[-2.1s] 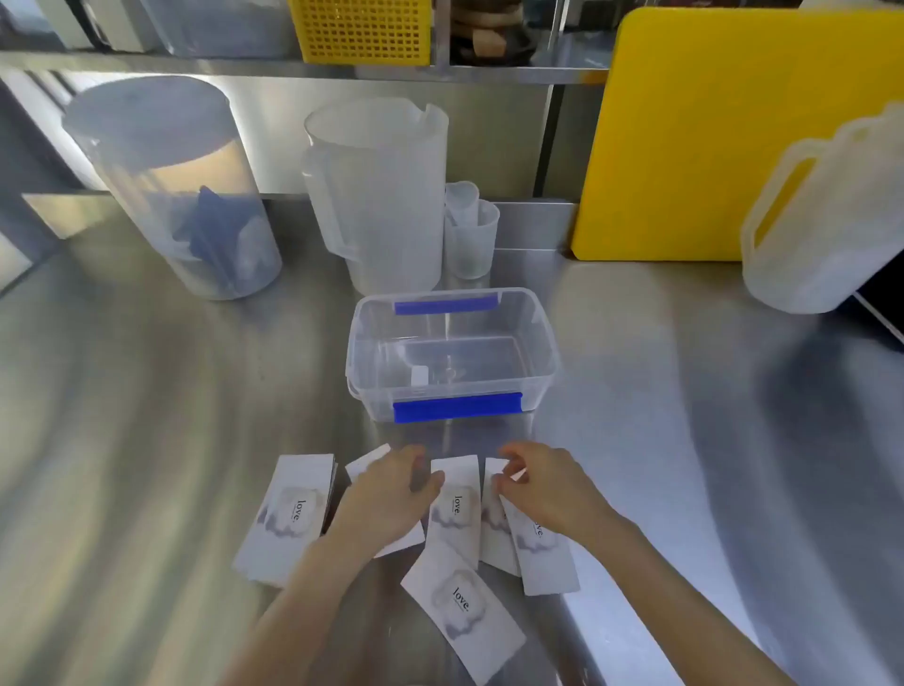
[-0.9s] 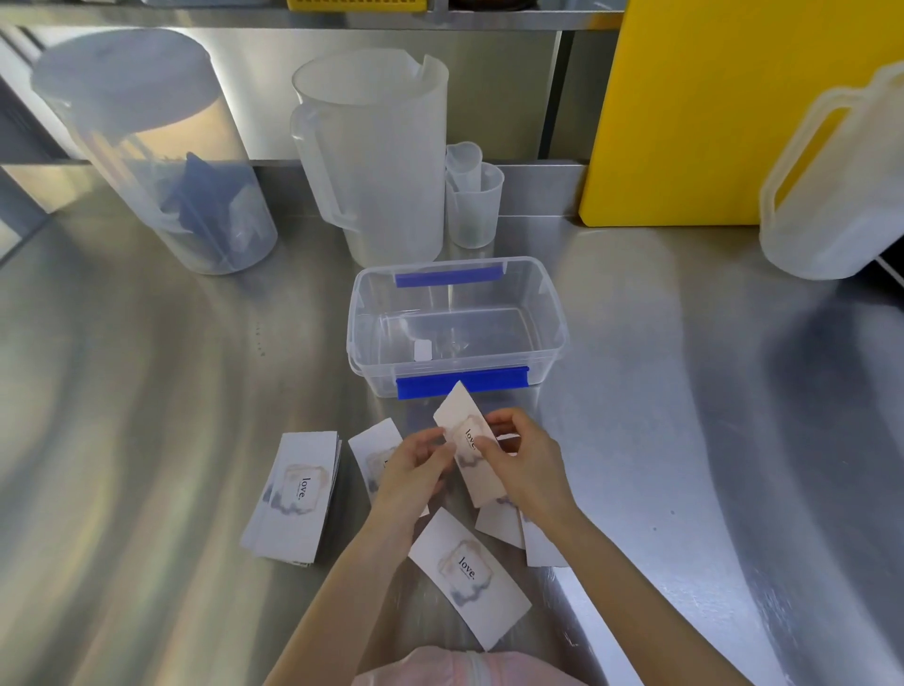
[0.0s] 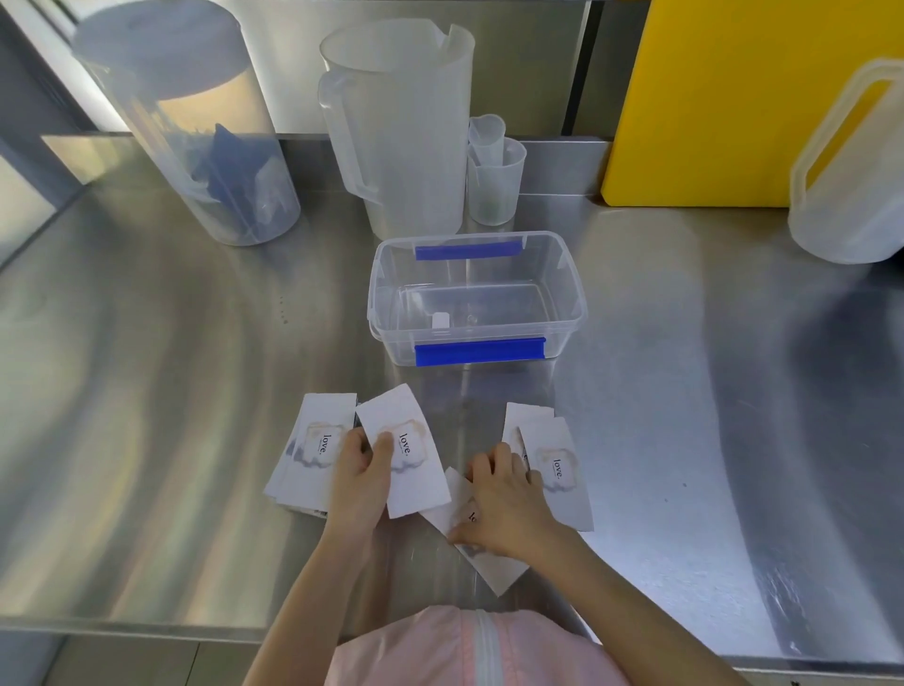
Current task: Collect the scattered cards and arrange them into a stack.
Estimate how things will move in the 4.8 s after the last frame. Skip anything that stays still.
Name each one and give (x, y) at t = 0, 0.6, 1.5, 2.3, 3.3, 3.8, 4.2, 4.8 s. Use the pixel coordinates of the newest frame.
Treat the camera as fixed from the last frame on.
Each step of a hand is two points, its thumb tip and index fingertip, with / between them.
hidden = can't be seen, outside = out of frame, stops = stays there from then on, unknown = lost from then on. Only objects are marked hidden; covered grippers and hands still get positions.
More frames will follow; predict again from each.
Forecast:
white "love" card: (404, 450) (444, 456) hidden hidden hidden hidden hidden hidden
white "love" card: (476, 532) (491, 468) (457, 462) hidden hidden hidden hidden hidden
white "love" card: (557, 474) (557, 474) (548, 466) (465, 463) (441, 464) hidden hidden hidden
white "love" card: (520, 444) (520, 444) (520, 444) (529, 455) (510, 422) (452, 462) (342, 449) (337, 450)
white "love" card: (401, 420) (401, 420) (401, 420) (401, 420) (401, 420) (401, 420) (407, 434) (434, 425)
left hand: (386, 430)/(393, 432) (430, 436)/(439, 427) (442, 437)/(441, 421) (446, 442)/(439, 423) (428, 439)/(422, 423) (425, 435)/(424, 419) (334, 425)/(339, 412) (335, 424)/(342, 411)
right hand: (451, 527)/(471, 470) (486, 431)/(486, 438) (536, 462)/(567, 436) (507, 427)/(521, 423) (506, 394)/(526, 393) (470, 415)/(480, 437) (408, 434)/(440, 407) (448, 416)/(468, 410)

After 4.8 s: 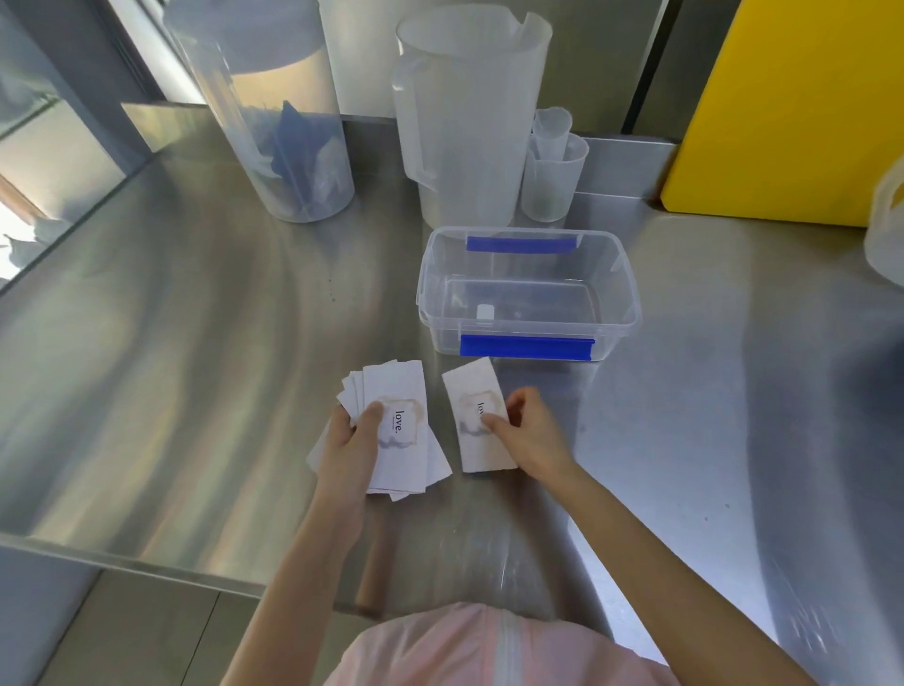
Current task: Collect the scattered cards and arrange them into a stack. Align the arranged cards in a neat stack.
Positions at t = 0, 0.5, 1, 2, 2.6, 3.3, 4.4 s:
white "love" card: (480, 414) (492, 424) (510, 427) (534, 454) (532, 453) (535, 443) (375, 409)
left hand: (380, 403)/(386, 391) (464, 403)/(463, 392) (492, 417)/(478, 394) (506, 461)/(495, 424) (497, 454)/(491, 426) (489, 440)/(496, 422) (351, 377)/(357, 362)
right hand: (488, 408)/(508, 404) (495, 418)/(507, 410) (510, 446)/(510, 418) (586, 423)/(607, 389) (554, 456)/(564, 419) (552, 456)/(561, 422) (388, 405)/(404, 410)

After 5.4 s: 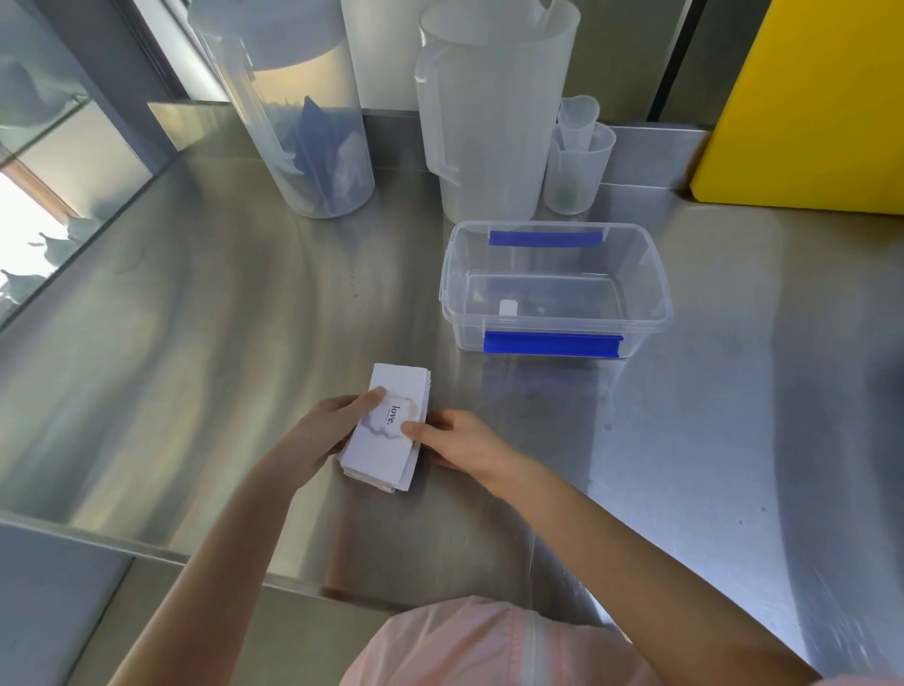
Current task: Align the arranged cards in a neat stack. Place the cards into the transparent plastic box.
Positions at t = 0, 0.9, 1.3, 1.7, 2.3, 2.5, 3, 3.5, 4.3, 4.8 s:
stack of white "love" cards: (386, 430) (530, 450) (553, 436) (558, 431) (563, 437) (565, 439) (566, 439) (563, 438) (571, 405) (548, 310)
left hand: (386, 393)/(398, 415) (515, 435)/(498, 402) (565, 481)/(516, 389) (560, 477)/(509, 377) (549, 473)/(515, 383) (551, 473)/(513, 389) (553, 471)/(512, 381) (537, 467)/(510, 388) (557, 418)/(528, 351) (508, 274)/(505, 261)
right hand: (400, 424)/(406, 419) (508, 459)/(529, 396) (544, 473)/(531, 379) (538, 466)/(548, 368) (596, 416)/(622, 375) (568, 464)/(617, 393) (566, 474)/(601, 400) (570, 470)/(598, 405) (559, 415)/(554, 335) (536, 298)/(541, 272)

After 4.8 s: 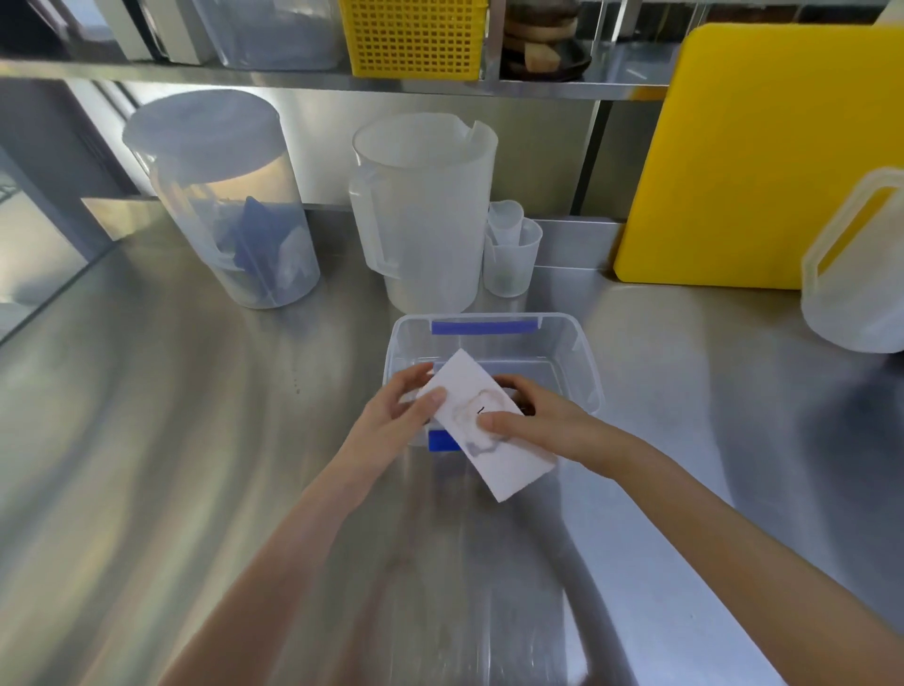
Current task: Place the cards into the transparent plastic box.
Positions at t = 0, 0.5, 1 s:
stack of white "love" cards: (483, 424) (449, 367) (421, 382)
left hand: (443, 387)/(442, 369) (394, 369)/(388, 352) (395, 373)/(390, 351)
right hand: (472, 409)/(478, 377) (437, 350)/(445, 370) (410, 370)/(418, 381)

